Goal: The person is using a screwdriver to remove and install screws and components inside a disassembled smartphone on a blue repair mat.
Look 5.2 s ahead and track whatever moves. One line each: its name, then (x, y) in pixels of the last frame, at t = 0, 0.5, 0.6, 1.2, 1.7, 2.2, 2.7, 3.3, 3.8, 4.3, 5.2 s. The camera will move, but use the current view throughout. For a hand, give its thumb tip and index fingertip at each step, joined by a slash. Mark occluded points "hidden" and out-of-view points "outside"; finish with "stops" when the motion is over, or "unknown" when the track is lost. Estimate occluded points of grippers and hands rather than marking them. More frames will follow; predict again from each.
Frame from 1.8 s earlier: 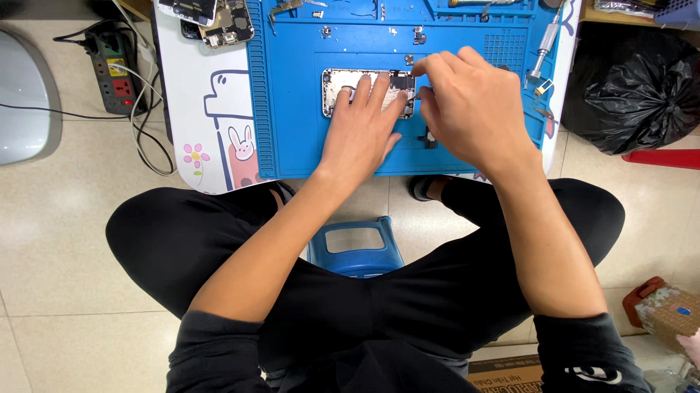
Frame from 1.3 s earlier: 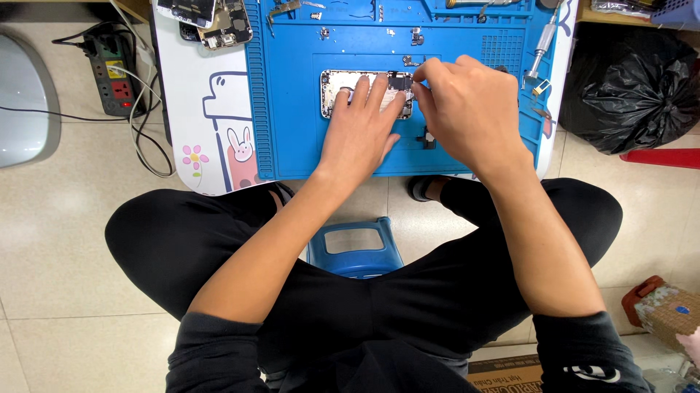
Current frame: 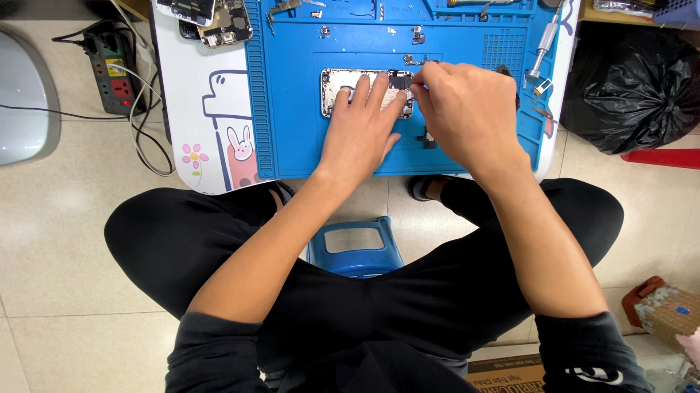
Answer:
light blue precision screwdriver: hidden hidden hidden hidden hidden hidden (481, 85) (663, 22) (568, 27) (556, 37) (536, 44)
left hand: (397, 135)/(401, 89) (397, 135)/(401, 90) (397, 135)/(399, 91) (397, 136)/(397, 86) (398, 134)/(398, 86) (397, 135)/(402, 85) (398, 135)/(403, 86) (404, 149)/(403, 88) (401, 141)/(391, 83) (400, 132)/(387, 83) (398, 126)/(381, 93)
right hand: (420, 84)/(429, 90) (421, 90)/(423, 81) (423, 87)/(431, 94) (415, 98)/(438, 96) (418, 95)/(435, 93) (412, 93)/(434, 93) (463, 72)/(472, 61) (621, 6)/(642, 3) (553, 32)/(561, 27) (533, 40)/(549, 29) (511, 51)/(532, 29)

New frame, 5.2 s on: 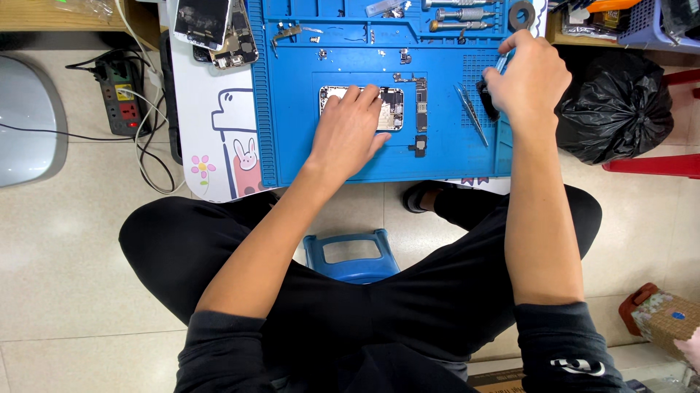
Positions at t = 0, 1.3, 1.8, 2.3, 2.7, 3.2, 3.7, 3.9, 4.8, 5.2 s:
light blue precision screwdriver: (504, 61) (489, 57) stops
tiny dark phone component: hidden hidden hidden (373, 112) (386, 96) (393, 96) (394, 100) (395, 104) (392, 118) (394, 105)
left hand: (389, 137)/(372, 107) (328, 137)/(327, 136) (332, 137)/(326, 138) (366, 121)/(368, 119) (380, 100)/(384, 98) (387, 103)/(395, 95) (385, 109)/(396, 100) (385, 110)/(395, 101) (392, 137)/(387, 124) (391, 113)/(396, 107)
right hand: (487, 70)/(503, 51) (469, 73)/(473, 78) (448, 86)/(451, 92) (374, 120)/(372, 115) (386, 101)/(388, 98) (398, 99)/(393, 93) (396, 100)/(395, 102) (396, 101)/(396, 104) (402, 116)/(398, 119) (395, 104)/(394, 106)

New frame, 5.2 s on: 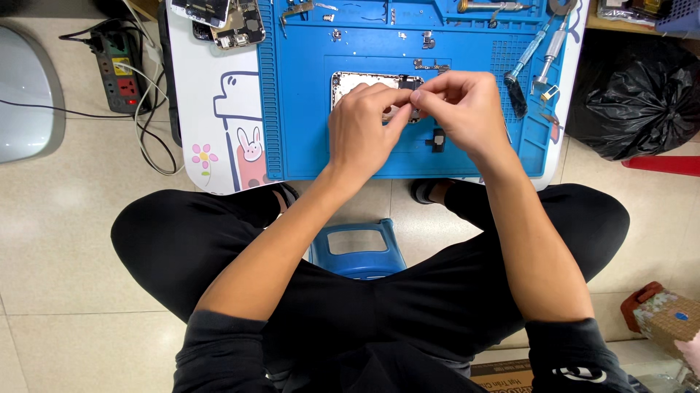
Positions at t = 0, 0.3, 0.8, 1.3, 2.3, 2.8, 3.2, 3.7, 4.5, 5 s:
tiny dark phone component: (413, 96) (421, 87) (419, 97) (419, 103) (415, 111) stops
left hand: (410, 105)/(415, 98) (411, 97)/(416, 89) (409, 104)/(415, 97) (413, 106)/(417, 105) (393, 115)/(401, 97) (377, 116)/(384, 122) (378, 115)/(386, 122) (385, 113)/(393, 117) (384, 115)/(394, 117) (389, 118)/(397, 117)
right hand: (414, 95)/(413, 98) (419, 90)/(427, 90) (427, 94)/(423, 98) (423, 103)/(430, 103) (424, 108)/(428, 110) (421, 108)/(422, 112) (418, 108)/(419, 111) (423, 103)/(420, 107) (422, 98)/(414, 99) (422, 89)/(427, 84)

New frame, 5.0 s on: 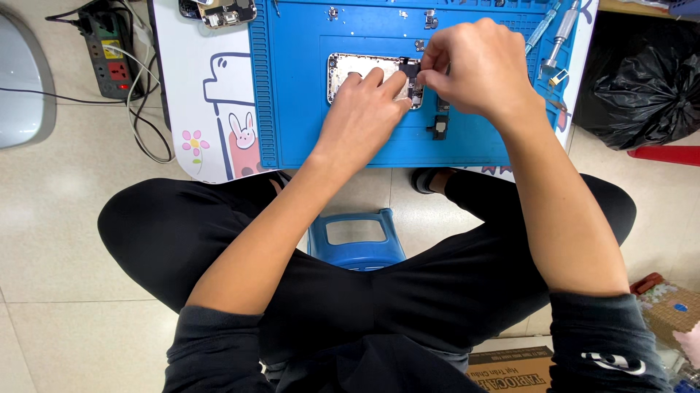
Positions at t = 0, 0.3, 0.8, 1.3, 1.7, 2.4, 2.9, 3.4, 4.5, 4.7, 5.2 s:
light blue precision screwdriver: (537, 33) (537, 33) (537, 33) (537, 33) (537, 33) (535, 38) (521, 46) (559, 20) (527, 35) (523, 37) (522, 34)
left hand: (390, 105)/(399, 104) (390, 105)/(397, 103) (385, 102)/(397, 98) (385, 102)/(395, 101) (383, 102)/(395, 102) (382, 102)/(394, 103) (387, 96)/(401, 80) (310, 95)/(308, 100) (322, 109)/(331, 122) (326, 113)/(334, 126) (326, 126)/(338, 135)
right hand: (425, 74)/(431, 69) (410, 85)/(424, 78) (408, 84)/(423, 80) (410, 83)/(427, 76) (415, 84)/(426, 82) (541, 12)/(549, 21) (529, 29)/(536, 25) (547, 19)/(552, 21) (526, 37)/(523, 26) (518, 40)/(516, 28) (507, 43)/(503, 32)

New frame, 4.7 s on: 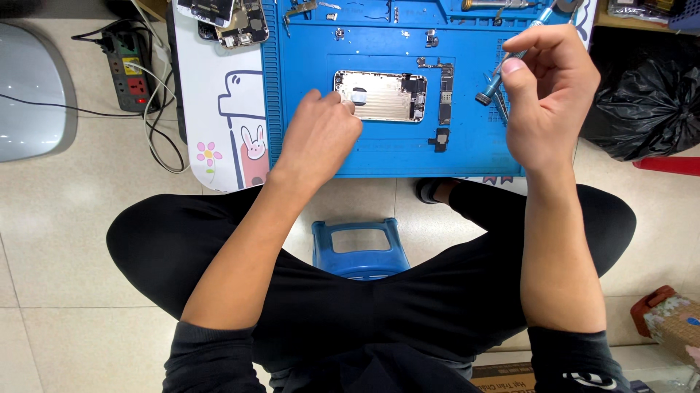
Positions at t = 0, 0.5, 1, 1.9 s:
light blue precision screwdriver: (513, 59) (509, 58) (491, 62) (435, 73)
left hand: (332, 127)/(340, 138) (332, 138)/(344, 147) (335, 139)/(340, 143) (308, 121)/(301, 131)
right hand: (510, 60)/(508, 50) (500, 63)/(496, 53) (481, 79)/(483, 47) (412, 76)/(396, 72)

